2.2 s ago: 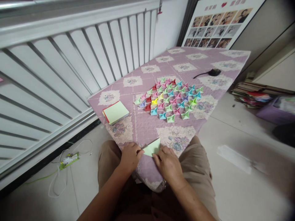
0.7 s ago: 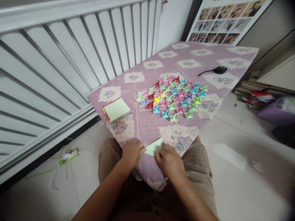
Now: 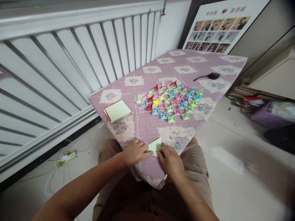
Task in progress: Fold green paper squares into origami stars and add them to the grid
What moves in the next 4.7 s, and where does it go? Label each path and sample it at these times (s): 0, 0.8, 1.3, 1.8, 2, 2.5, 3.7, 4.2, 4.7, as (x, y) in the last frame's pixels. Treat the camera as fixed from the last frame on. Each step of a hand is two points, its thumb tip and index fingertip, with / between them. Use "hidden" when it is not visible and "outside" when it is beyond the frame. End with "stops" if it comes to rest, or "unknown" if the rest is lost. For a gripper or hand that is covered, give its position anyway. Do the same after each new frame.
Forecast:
light green folded paper: (154, 147) (154, 147) (154, 148) (153, 147) (155, 148) (150, 155) (144, 173) (153, 184) (149, 172)
left hand: (148, 155)/(152, 154) (139, 156)/(143, 153) (137, 155)/(141, 152) (137, 155)/(141, 152) (133, 154)/(136, 149) (149, 160)/(148, 160) (150, 175)/(151, 178) (150, 179)/(149, 181) (146, 175)/(151, 171)
right hand: (159, 151)/(159, 152) (157, 161)/(154, 155) (162, 163)/(159, 160) (156, 154)/(159, 140) (156, 154)/(165, 140) (151, 164)/(154, 157) (152, 178)/(152, 176) (151, 179)/(151, 175) (155, 176)/(153, 177)

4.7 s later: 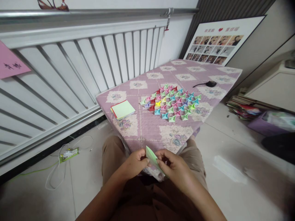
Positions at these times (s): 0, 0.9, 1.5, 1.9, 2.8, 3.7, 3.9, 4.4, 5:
light green folded paper: (153, 158) (153, 162) (157, 165) (161, 176) (164, 176) (159, 157) (159, 153) (158, 150) (161, 151)
left hand: (150, 161)/(154, 159) (148, 157)/(149, 152) (152, 163)/(154, 145) (157, 169)/(168, 158) (159, 174)/(165, 165) (153, 157)/(151, 157) (151, 151)/(150, 140) (158, 161)/(158, 159) (158, 165)/(158, 162)
right hand: (158, 160)/(156, 161) (159, 162)/(151, 163) (158, 168)/(157, 171) (162, 174)/(161, 175) (166, 174)/(168, 176) (164, 159)/(164, 162) (163, 156)/(164, 160) (163, 159)/(168, 165) (164, 161)/(163, 164)

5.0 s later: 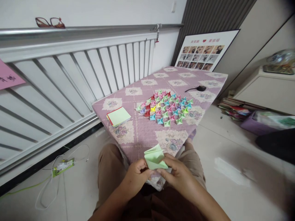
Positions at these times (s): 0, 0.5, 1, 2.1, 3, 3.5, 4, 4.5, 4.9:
light green folded paper: (155, 158) (157, 158) (159, 157) (159, 157) (154, 161) (153, 162) (151, 164) (155, 165) (154, 163)
left hand: (154, 172)/(154, 169) (151, 169)/(152, 169) (150, 168)/(150, 170) (151, 166)/(152, 170) (154, 171)/(156, 168) (153, 167)/(155, 166) (150, 168)/(154, 164) stops
right hand: (158, 168)/(158, 170) (156, 170)/(154, 167) (153, 165)/(152, 165) (154, 162)/(155, 167) (157, 162)/(161, 171) (158, 161)/(161, 170) (156, 159)/(159, 155) (158, 157)/(159, 163) (158, 155)/(158, 159)

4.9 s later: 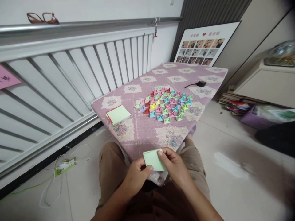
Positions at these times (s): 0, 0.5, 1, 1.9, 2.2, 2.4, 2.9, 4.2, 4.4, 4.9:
light green folded paper: (154, 160) (143, 149) (144, 151) (146, 153) (147, 152) (147, 152) (146, 150) (147, 143) (148, 138) (151, 135)
left hand: (152, 167)/(154, 164) (147, 157)/(146, 157) (148, 159)/(148, 158) (148, 160)/(148, 162) (147, 158)/(149, 161) (146, 158)/(148, 161) (148, 160)/(148, 164) (148, 149)/(147, 155) (149, 145)/(149, 151) (153, 143)/(153, 146)
right hand: (158, 152)/(159, 156) (151, 154)/(153, 159) (150, 156)/(152, 156) (154, 157)/(155, 159) (156, 155)/(158, 159) (155, 153)/(158, 159) (155, 151)/(159, 158) (151, 144)/(152, 146) (150, 143)/(152, 148) (154, 137)/(157, 146)

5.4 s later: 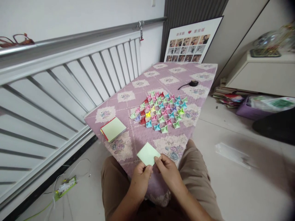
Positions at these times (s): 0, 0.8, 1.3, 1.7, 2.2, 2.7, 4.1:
light green folded paper: (148, 154) (150, 153) (148, 154) (150, 156) (147, 157) (147, 162) (149, 164)
left hand: (152, 165)/(152, 167) (147, 162)/(147, 163) (141, 158)/(139, 161) (144, 161)/(144, 162) (136, 157)/(137, 162) (145, 163)/(145, 159) (147, 154)/(146, 159)
right hand: (155, 156)/(158, 166) (148, 159)/(147, 161) (144, 162)/(145, 162) (145, 163)/(148, 168) (144, 165)/(149, 171) (144, 171)/(147, 174) (154, 167)/(156, 169)

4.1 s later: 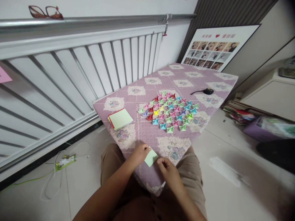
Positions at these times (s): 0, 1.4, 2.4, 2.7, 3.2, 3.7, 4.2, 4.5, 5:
light green folded paper: (151, 157) (150, 155) (152, 151) (153, 151) (152, 152) (153, 155) (155, 154) stops
left hand: (150, 148)/(149, 152) (146, 161)/(150, 154) (149, 158)/(150, 157) (150, 154)/(150, 154) (146, 152)/(147, 146) (147, 151)/(150, 144) (147, 152)/(151, 147) (147, 156)/(154, 150) (153, 159)/(158, 156)
right hand: (157, 160)/(157, 163) (154, 152)/(153, 148) (153, 161)/(152, 154) (156, 157)/(153, 152) (155, 157)/(154, 149) (153, 162)/(153, 148) (156, 160)/(155, 151) stops

